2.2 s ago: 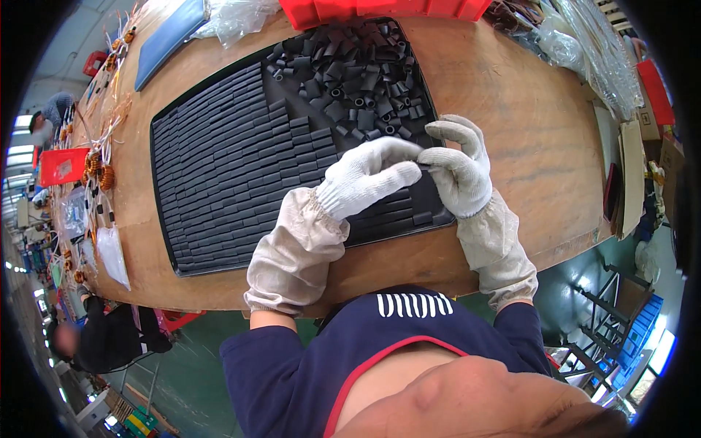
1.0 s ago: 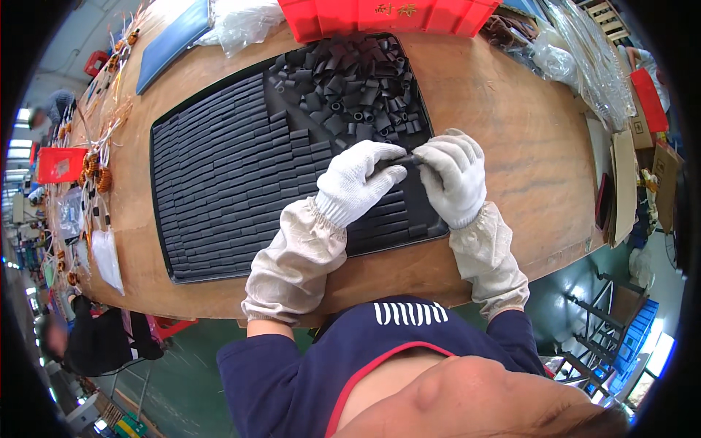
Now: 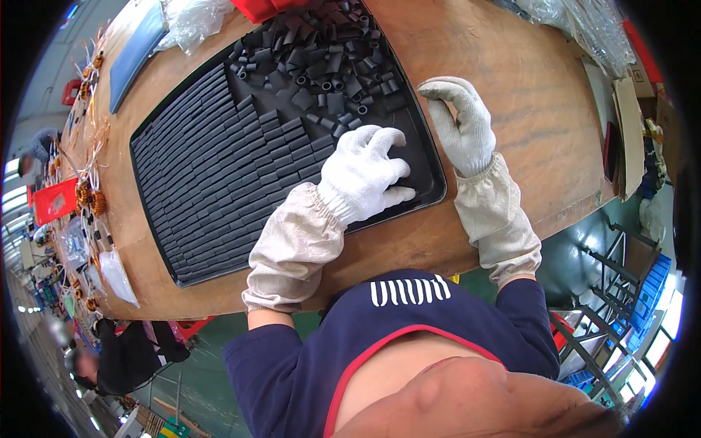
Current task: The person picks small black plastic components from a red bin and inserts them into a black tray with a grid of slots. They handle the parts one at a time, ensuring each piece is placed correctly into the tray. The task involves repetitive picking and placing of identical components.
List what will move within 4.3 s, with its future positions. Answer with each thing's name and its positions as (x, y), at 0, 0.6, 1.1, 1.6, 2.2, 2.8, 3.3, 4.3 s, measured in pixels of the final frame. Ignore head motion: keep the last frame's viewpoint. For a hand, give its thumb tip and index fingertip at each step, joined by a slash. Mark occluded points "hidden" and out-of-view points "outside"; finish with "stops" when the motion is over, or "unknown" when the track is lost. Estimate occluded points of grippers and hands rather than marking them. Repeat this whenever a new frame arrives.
small black plastic tube: hidden hidden hidden (387, 102) (367, 100) hidden hidden hidden
left hand: (402, 194)/(402, 172) (408, 188)/(401, 177) (407, 154)/(408, 145) (370, 114)/(383, 99) (353, 105)/(360, 100) (346, 109)/(350, 94) (357, 121)/(352, 100) (379, 142)/(376, 122)
right hand: (430, 101)/(425, 91) (406, 115)/(401, 100) (392, 47)/(398, 23) (399, 95)/(381, 88) (391, 72)/(382, 62) (394, 136)/(389, 123) (400, 144)/(393, 125) (398, 127)/(392, 110)

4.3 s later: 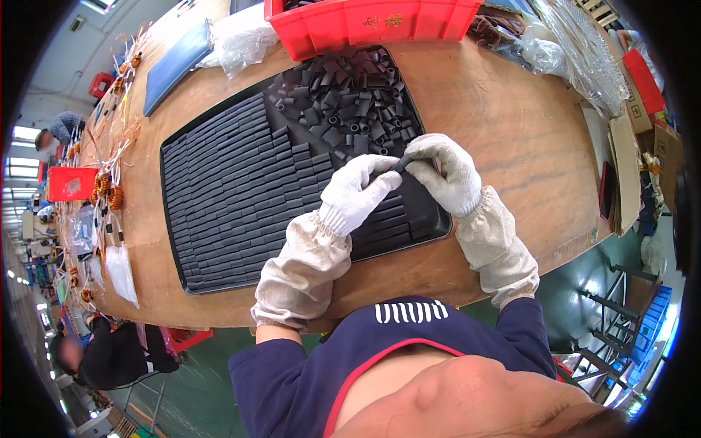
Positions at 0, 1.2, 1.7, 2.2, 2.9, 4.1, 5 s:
left hand: (394, 181)/(393, 164) (269, 131)/(286, 118) (362, 154)/(361, 148) (381, 163)/(384, 145) (382, 149)/(382, 141) (380, 152)/(389, 140) (368, 209)/(377, 151)
right hand: (412, 169)/(409, 154) (410, 152)/(404, 145) (411, 157)/(406, 146) (406, 165)/(407, 144) (416, 144)/(418, 136) (414, 161)/(414, 146) (397, 170)/(381, 162)

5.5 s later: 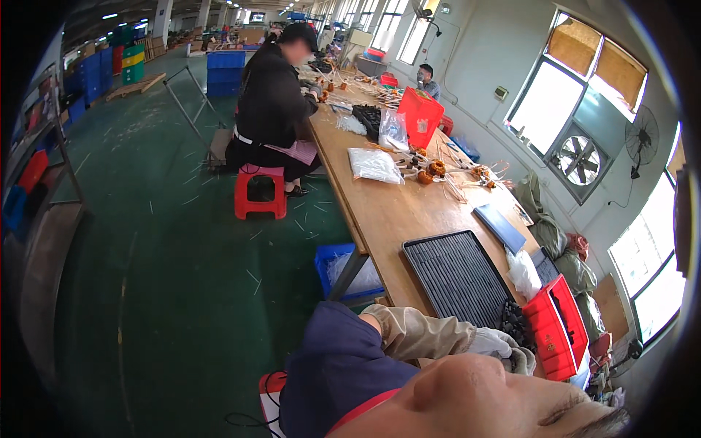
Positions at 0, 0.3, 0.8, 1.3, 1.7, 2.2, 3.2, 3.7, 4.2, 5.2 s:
left hand: (508, 354)/(519, 351) (508, 333)/(514, 325) (496, 371)/(503, 369) (490, 368)/(494, 370) (498, 361)/(503, 361) (484, 365)/(499, 371) (492, 376)/(511, 369) (506, 357)/(507, 352) (498, 362)/(501, 361) (497, 326)/(506, 324)
right hand: (512, 363)/(517, 352) (510, 384)/(517, 374) (490, 405)/(498, 400) (485, 403)/(493, 398) (492, 404)/(504, 397) (482, 403)/(488, 393) (497, 380)/(499, 379) (495, 378)/(504, 372) stops

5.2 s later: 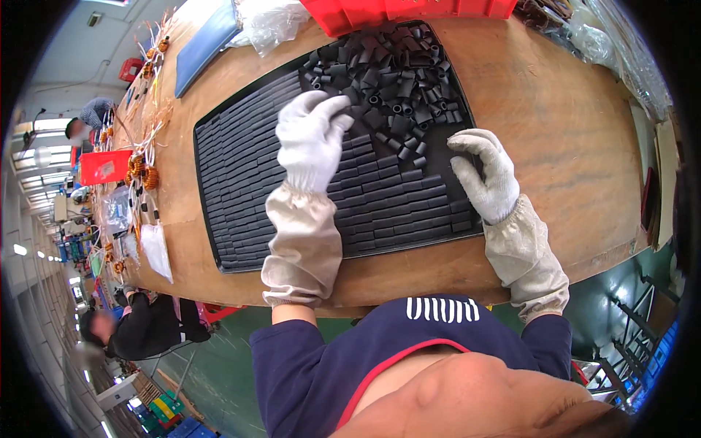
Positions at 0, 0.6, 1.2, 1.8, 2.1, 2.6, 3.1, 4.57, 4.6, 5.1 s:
small black plastic tube: hidden hidden hidden (439, 142) (434, 152) (425, 170) hidden hidden hidden hidden
left hand: (345, 120)/(344, 101) (341, 121)/(339, 109) (376, 128)/(378, 114) (374, 124)/(369, 116) (405, 152)/(406, 141) (421, 178)/(422, 153) (416, 173)/(419, 152) (415, 175)/(417, 153) (415, 176)/(418, 153) (426, 179)/(421, 161)
right hand: (457, 163)/(454, 144) (455, 161)/(452, 147) (438, 153)/(419, 143) (438, 149)/(437, 135) (443, 158)/(440, 135) (443, 174)/(434, 166) (442, 166)/(443, 146) (433, 171)/(428, 159) (432, 172)/(426, 161) (434, 178)/(437, 160)

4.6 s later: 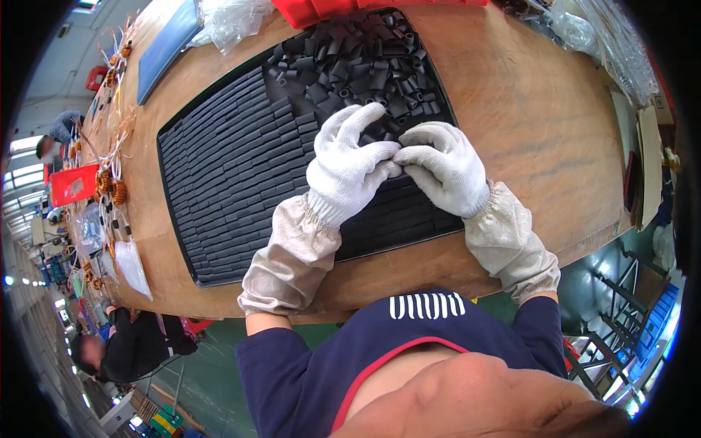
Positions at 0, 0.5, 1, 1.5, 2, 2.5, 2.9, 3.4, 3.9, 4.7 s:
small black plastic tube: (396, 158) (396, 158) (396, 158) (396, 157) (408, 144) hidden hidden hidden hidden hidden
left hand: (391, 172)/(394, 148) (404, 176)/(398, 156) (335, 127)/(323, 111) (353, 156)/(347, 143) (352, 155)/(347, 146) (364, 149)/(354, 135) (365, 150)/(354, 136) (368, 147)/(354, 136) (373, 152)/(370, 140) (399, 184)/(406, 172)
right hand: (409, 167)/(404, 157) (413, 174)/(415, 155) (415, 155)/(410, 139) (411, 161)/(406, 146) (418, 152)/(413, 136) (398, 131)/(383, 119) (396, 130)/(373, 123) (434, 126)/(425, 114) (420, 114)/(408, 106) (439, 161)/(428, 145)

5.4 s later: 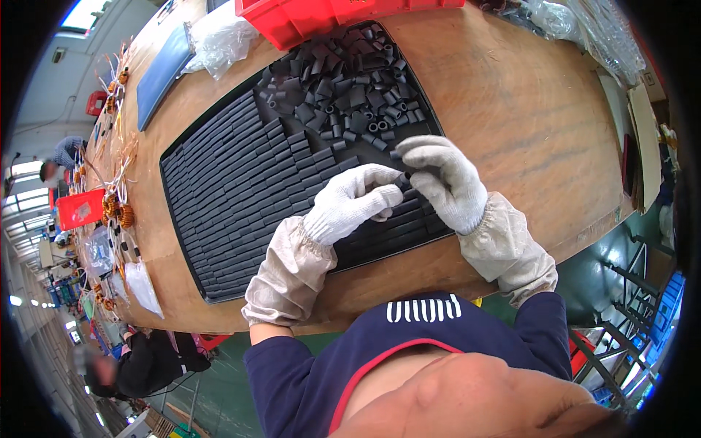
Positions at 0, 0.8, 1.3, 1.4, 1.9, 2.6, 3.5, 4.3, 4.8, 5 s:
small black plastic tube: (395, 154) (395, 154) (398, 152) (398, 150) (413, 142) hidden hidden hidden hidden hidden
left hand: (396, 191)/(397, 183) (370, 177)/(370, 161) (371, 168)/(373, 148) (352, 146)/(349, 130) (353, 132)/(343, 122) (376, 156)/(365, 132) (375, 155)/(372, 143) (375, 172)/(383, 163) (355, 147)/(358, 136) (355, 157)/(363, 144)
right hand: (410, 180)/(406, 164) (426, 147)/(423, 131) (408, 161)/(404, 142) (407, 158)/(403, 141) (416, 151)/(418, 138) (424, 155)/(417, 147) (420, 160)/(416, 146) (399, 176)/(403, 170) (379, 169)/(384, 165) (394, 158)/(404, 153)

